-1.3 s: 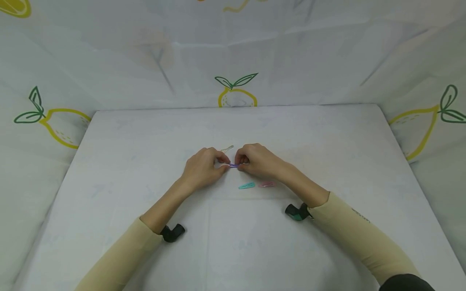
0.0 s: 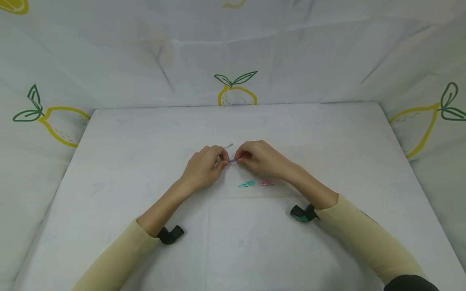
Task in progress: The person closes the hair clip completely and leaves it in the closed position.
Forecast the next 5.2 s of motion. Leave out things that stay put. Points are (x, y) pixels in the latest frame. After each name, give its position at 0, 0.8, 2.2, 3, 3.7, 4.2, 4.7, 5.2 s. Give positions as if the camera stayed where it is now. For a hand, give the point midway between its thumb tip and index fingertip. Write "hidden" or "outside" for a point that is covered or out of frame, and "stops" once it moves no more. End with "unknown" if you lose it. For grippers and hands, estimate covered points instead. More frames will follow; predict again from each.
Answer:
purple snap hair clip: (233, 161) (235, 162) (237, 163) (239, 163) (239, 163) (241, 166) (242, 168) (242, 171)
left hand: (232, 163) (235, 164) (238, 166) (239, 166) (238, 168) (236, 170) (237, 172) (236, 175)
right hand: (243, 162) (246, 164) (247, 164) (248, 164) (250, 167) (252, 168) stops

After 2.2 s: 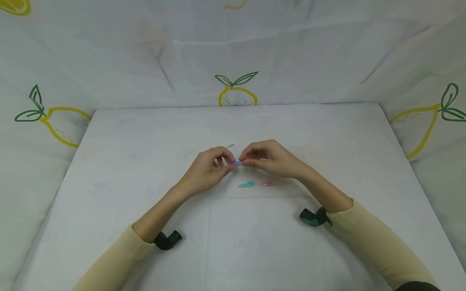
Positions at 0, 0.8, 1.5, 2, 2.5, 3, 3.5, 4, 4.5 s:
purple snap hair clip: (237, 163) (240, 163) (240, 164) (242, 166) (243, 168) (242, 171) (243, 175) stops
left hand: (238, 166) (239, 166) (238, 168) (237, 170) (237, 172) (237, 175) (239, 179) stops
right hand: (248, 164) (249, 165) (251, 167) (252, 169) (253, 171) (253, 172) (253, 177) stops

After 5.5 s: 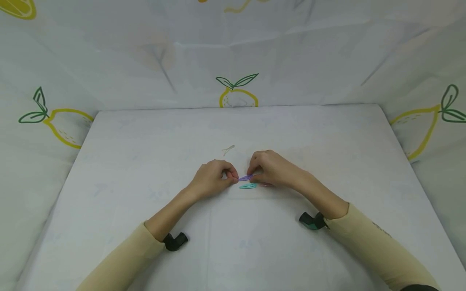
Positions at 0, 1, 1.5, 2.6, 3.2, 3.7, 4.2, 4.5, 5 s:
left hand: (242, 181) (242, 181) (244, 181) (255, 168) (261, 163) (262, 164) (262, 165) stops
right hand: (255, 180) (255, 178) (257, 173) (271, 166) (275, 166) stops

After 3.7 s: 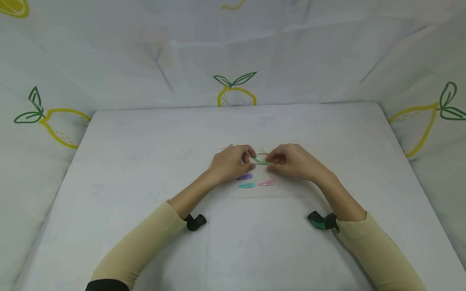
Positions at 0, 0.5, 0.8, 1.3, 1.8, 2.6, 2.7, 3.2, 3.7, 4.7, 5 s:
green snap hair clip: (262, 162) (262, 163) (262, 163) (261, 166) (261, 164) (262, 160) (262, 159) (261, 160) (261, 158) (261, 154) (262, 153)
right hand: (274, 166) (275, 166) (275, 167) (275, 167) (274, 165) (272, 161) (273, 160) (273, 161) (273, 160) (274, 155) (273, 154)

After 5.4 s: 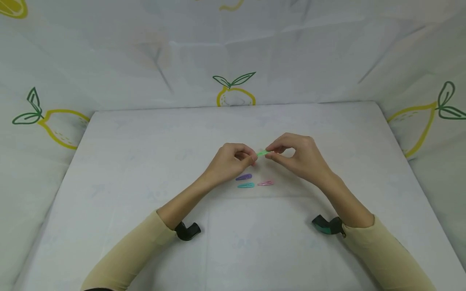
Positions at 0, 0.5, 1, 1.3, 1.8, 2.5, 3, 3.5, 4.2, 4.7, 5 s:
green snap hair clip: (262, 153) (264, 154) (264, 159) (265, 165) (264, 170) (264, 174) stops
left hand: (261, 159) (261, 159) (260, 163) (260, 167) (260, 173) (260, 178) (259, 178) (259, 178) (256, 172) (243, 163) (237, 159)
right hand: (273, 155) (275, 157) (276, 163) (276, 168) (277, 173) (276, 177) (275, 176) (274, 176) (267, 170) (256, 161) (253, 158)

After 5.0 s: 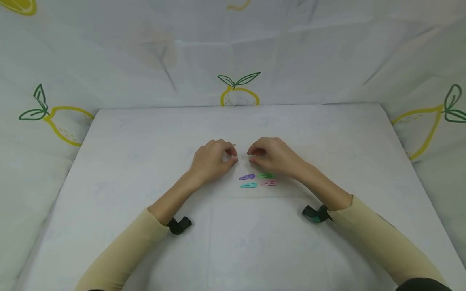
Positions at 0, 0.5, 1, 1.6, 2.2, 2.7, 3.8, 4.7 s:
left hand: (241, 159) (234, 152) (230, 152) (230, 152) (230, 153) (230, 153) (230, 153) (232, 158)
right hand: (256, 158) (250, 154) (245, 150) (242, 149) (239, 152) (239, 152) (239, 146) (243, 154)

